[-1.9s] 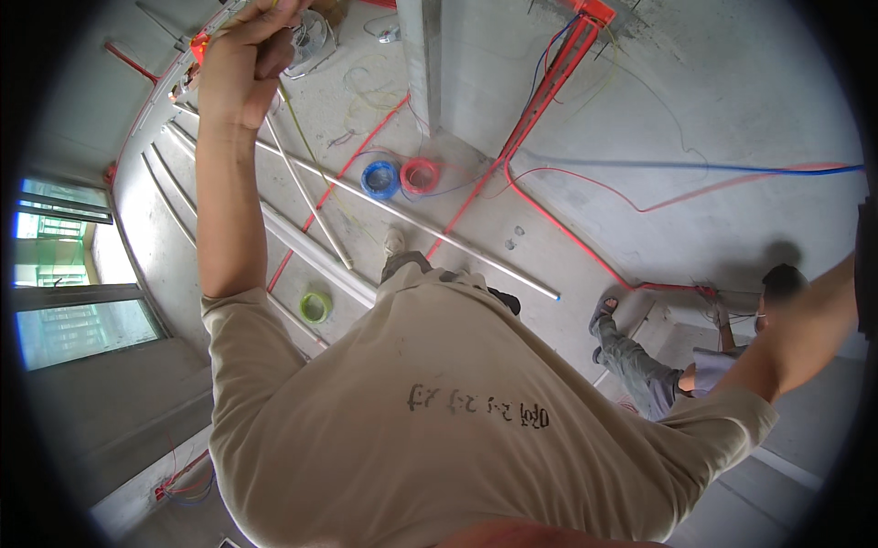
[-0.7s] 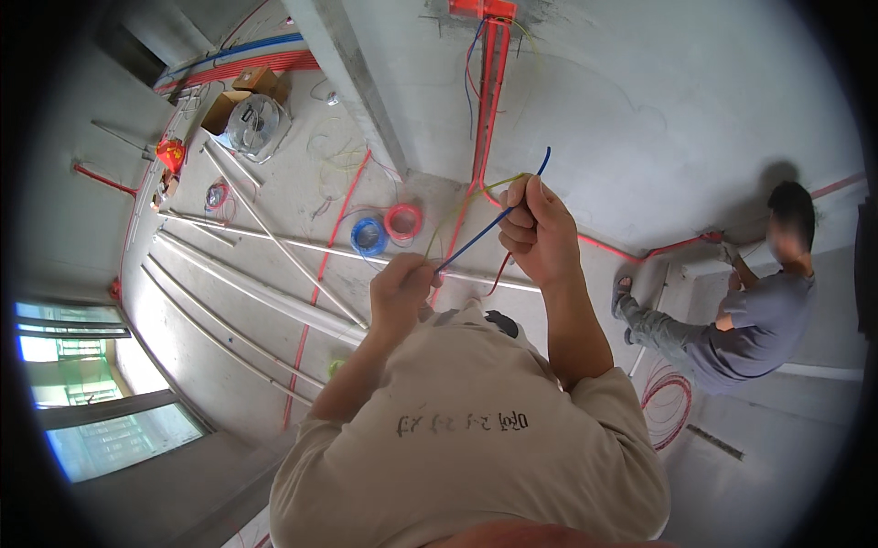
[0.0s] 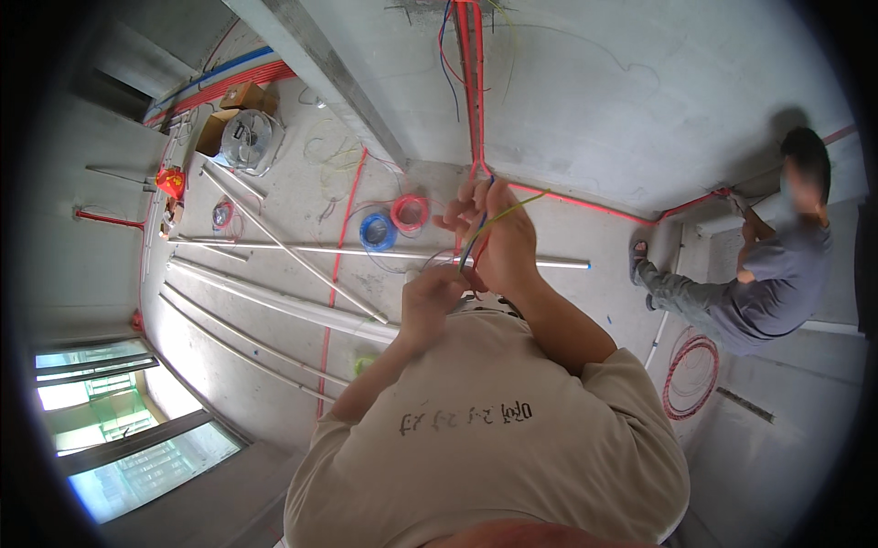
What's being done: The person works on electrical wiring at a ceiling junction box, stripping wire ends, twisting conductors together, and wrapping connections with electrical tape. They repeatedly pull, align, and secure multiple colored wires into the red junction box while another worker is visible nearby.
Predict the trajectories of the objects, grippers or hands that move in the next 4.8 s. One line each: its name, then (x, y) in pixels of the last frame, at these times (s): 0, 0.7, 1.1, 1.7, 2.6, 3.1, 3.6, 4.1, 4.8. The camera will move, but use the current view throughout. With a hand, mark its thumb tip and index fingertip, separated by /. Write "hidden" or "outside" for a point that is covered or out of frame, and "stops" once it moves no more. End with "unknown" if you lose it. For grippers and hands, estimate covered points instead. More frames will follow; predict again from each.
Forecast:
long blue and red wire pair: (469, 247) (419, 237) (342, 213) (253, 178) (297, 104) (348, 73) (430, 43) (409, 47) (304, 95)
long yellow-green wire: (501, 215) (462, 209) (367, 197) (276, 175) (321, 103) (380, 67) (449, 37) (444, 30) (467, 49)
short multicolored wire bundle: (444, 52) (444, 52) (444, 52) (444, 52) (439, 27) (414, 54) (439, 48) (447, 46) (447, 46)
left hand: (457, 283)/(465, 279) (429, 266)/(433, 265) (350, 232)/(356, 231) (264, 196)/(269, 188) (318, 118)/(311, 109) (349, 80)/(354, 77) (435, 49)/(439, 50) (423, 45)/(427, 46) (309, 80)/(315, 91)
right hand: (500, 179)/(477, 198) (501, 151)/(432, 155) (417, 142)/(379, 146) (480, 10)/(523, 11) (424, 38)/(420, 37) (383, 93)/(382, 88) (408, 115)/(410, 104) (472, 30)/(491, 9) (476, 23)/(476, 15)

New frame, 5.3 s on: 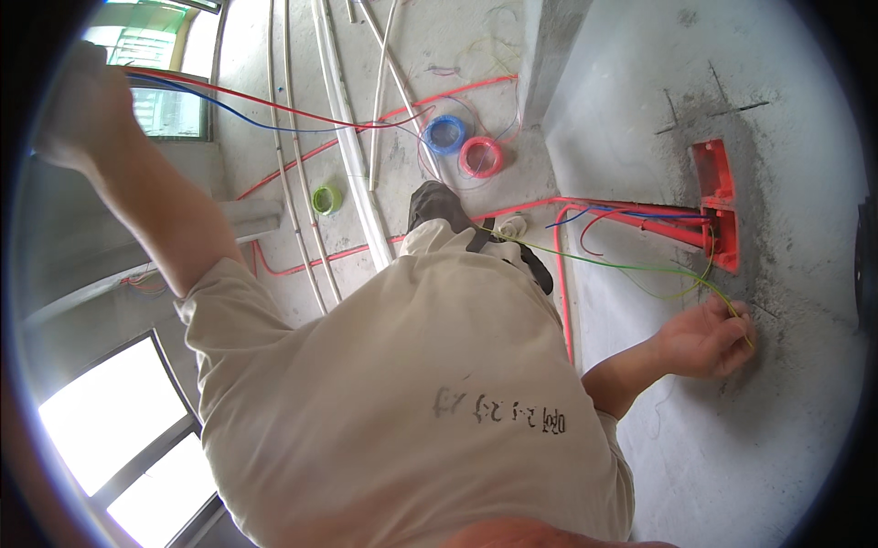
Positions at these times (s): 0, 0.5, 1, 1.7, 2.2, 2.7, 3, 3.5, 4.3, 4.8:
long blue and red wire pair: (385, 50) (339, 16) (475, 186) (508, 141) (495, 168) (518, 165) (513, 172) (553, 135) (530, 153) (522, 163)
long yellow-green wire: (631, 267) (615, 235) (565, 196) (569, 139) (546, 176) (580, 179) hidden hidden hidden hidden
short multicolored wire bundle: (617, 214) (617, 214) (617, 214) (617, 214) (660, 194) (657, 189) (654, 193) (648, 191) (616, 184) (612, 188)
right hand: (742, 325)/(738, 317) (648, 243)/(663, 232) (577, 203)/(593, 201) (682, 243)/(692, 241) (649, 182)/(658, 174) (633, 181)/(637, 172) (627, 180)/(654, 186) (618, 186)/(655, 184) (621, 200)/(638, 201) (562, 230)/(588, 230)

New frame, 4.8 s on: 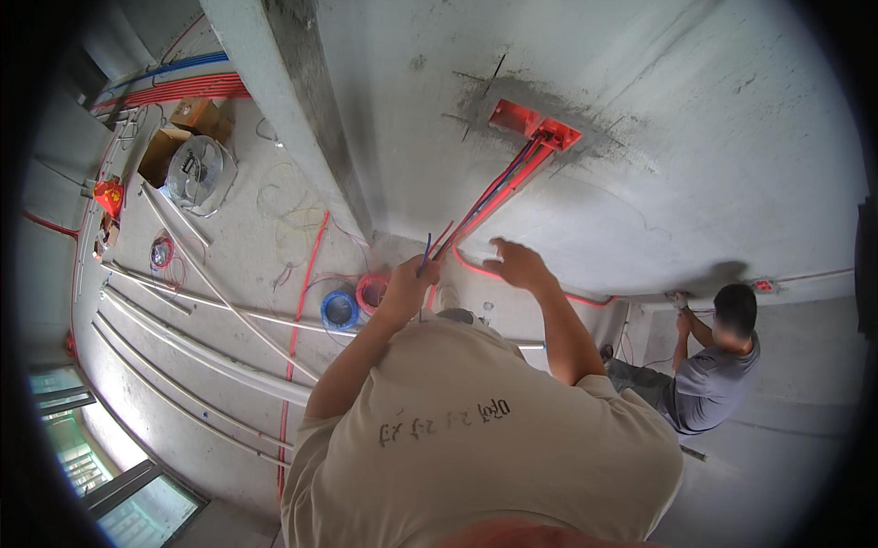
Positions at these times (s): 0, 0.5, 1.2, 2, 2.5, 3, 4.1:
long blue and red wire pair: (425, 263) (425, 269) (427, 269) (429, 269) (423, 267) (415, 251) (482, 207)
short multicolored wire bundle: (480, 205) (486, 202) (494, 196) (492, 200) (482, 201) (476, 193) (539, 161)
left hand: (434, 265)/(433, 277) (434, 272)/(433, 281) (436, 275)/(434, 287) (438, 274)/(436, 288) (431, 277)/(430, 281) (422, 266)/(422, 274) (502, 209)/(499, 214)
right hand: (486, 261)/(495, 241) (460, 295)/(467, 274) (461, 302)/(468, 284) (528, 183)/(542, 171) (545, 129)/(551, 130) (559, 140)/(561, 138) (544, 185)/(536, 178)

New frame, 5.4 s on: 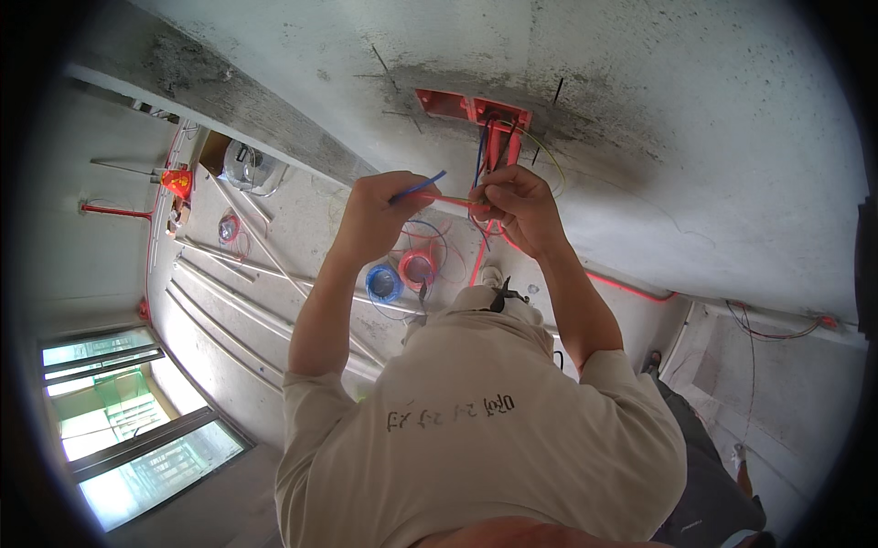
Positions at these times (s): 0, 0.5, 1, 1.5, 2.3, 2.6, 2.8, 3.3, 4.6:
long blue and red wire pair: (412, 193) (393, 190) (418, 189) (436, 187) (408, 220) (448, 205) (434, 196) (444, 192) (447, 208)
long yellow-green wire: (453, 201) (448, 197) (468, 195) (483, 206) (449, 213) (450, 198) (445, 190) (446, 188) hidden
black wire-pulling cable: (503, 151) (503, 150) (498, 146) (497, 151) (481, 161) (481, 154) (483, 154) (488, 155) hidden
left hand: (427, 195)/(428, 191) (415, 199)/(421, 200) (441, 198)/(446, 199) (452, 199)/(449, 204) (411, 226)/(417, 222) (440, 218)/(432, 212) (435, 209)/(425, 214) (440, 209)/(439, 183) (444, 211)/(446, 207)
right hand: (492, 187)/(488, 185) (490, 186)/(486, 178) (483, 186)/(488, 181) (481, 187)/(461, 191) (464, 182)/(452, 193) (463, 173)/(452, 181) (456, 174)/(446, 183) (453, 181)/(445, 186) (455, 184)/(452, 192)

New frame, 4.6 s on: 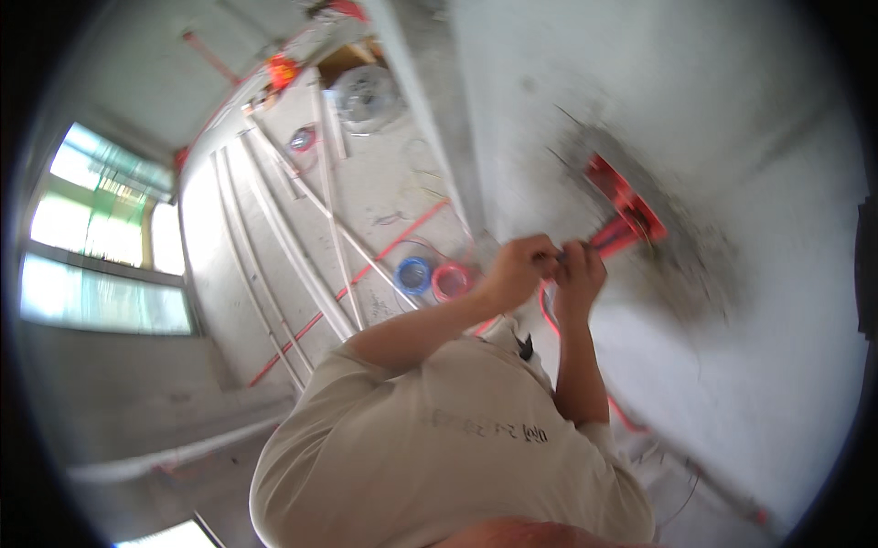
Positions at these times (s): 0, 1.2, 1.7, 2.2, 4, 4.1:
long blue and red wire pair: (551, 260) (523, 270) (521, 266) (538, 260) (571, 242) (571, 242)
left hand: (549, 262)/(552, 259) (439, 351)/(442, 342) (463, 343)/(467, 335) (439, 360)/(445, 352) (562, 244)/(558, 264) (564, 246)/(560, 265)
right hand: (570, 246)/(563, 250) (587, 237)/(581, 248) (585, 239)/(579, 253) (576, 243)/(571, 255) (531, 297)/(576, 255) (534, 297)/(577, 256)

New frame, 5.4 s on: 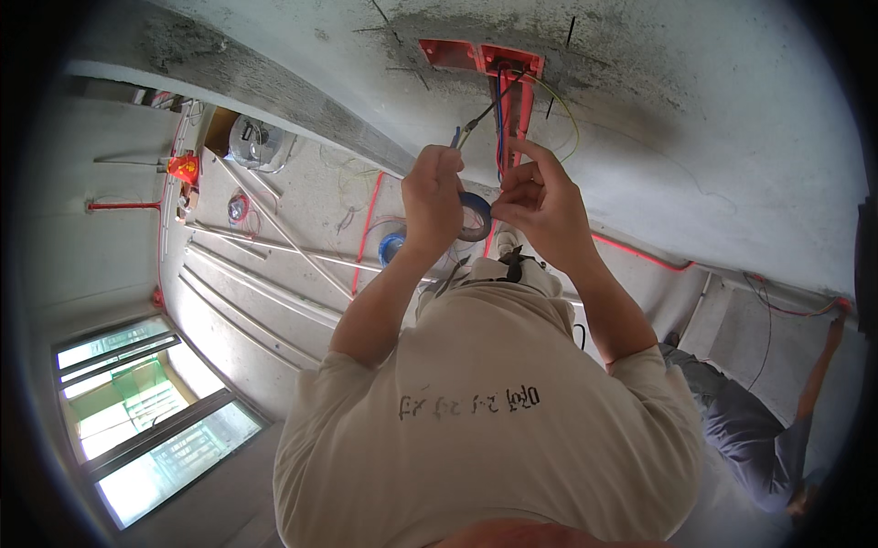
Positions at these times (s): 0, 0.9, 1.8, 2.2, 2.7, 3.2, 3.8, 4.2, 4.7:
long blue and red wire pair: (456, 142) (448, 141) (445, 140) (446, 150) (448, 156) (450, 163) (444, 156) (428, 152) (437, 151)
black wire-pulling cable: (491, 105) (484, 106) (483, 109) (506, 91) (510, 92) (510, 93) (495, 105) (505, 91) (484, 110)
blue electrical tape roll: (472, 216) (465, 210) (476, 184) (461, 159) (457, 152) (454, 150) (431, 143) (424, 129) (453, 150)
left hand: (450, 155)/(458, 164) (440, 157)/(447, 157) (441, 150)/(446, 156) (447, 157)/(447, 152) (448, 159)/(444, 163) (452, 160)/(445, 165) (448, 155)/(440, 162) (445, 156)/(437, 166) (447, 152)/(434, 153)
right hand: (502, 213)/(505, 151) (493, 204)/(495, 202) (491, 174)/(491, 166) (465, 139)/(455, 134) (467, 146)/(463, 135) (469, 154)/(463, 143) (458, 154)/(440, 126) (439, 129)/(428, 133) (490, 166)/(477, 148)

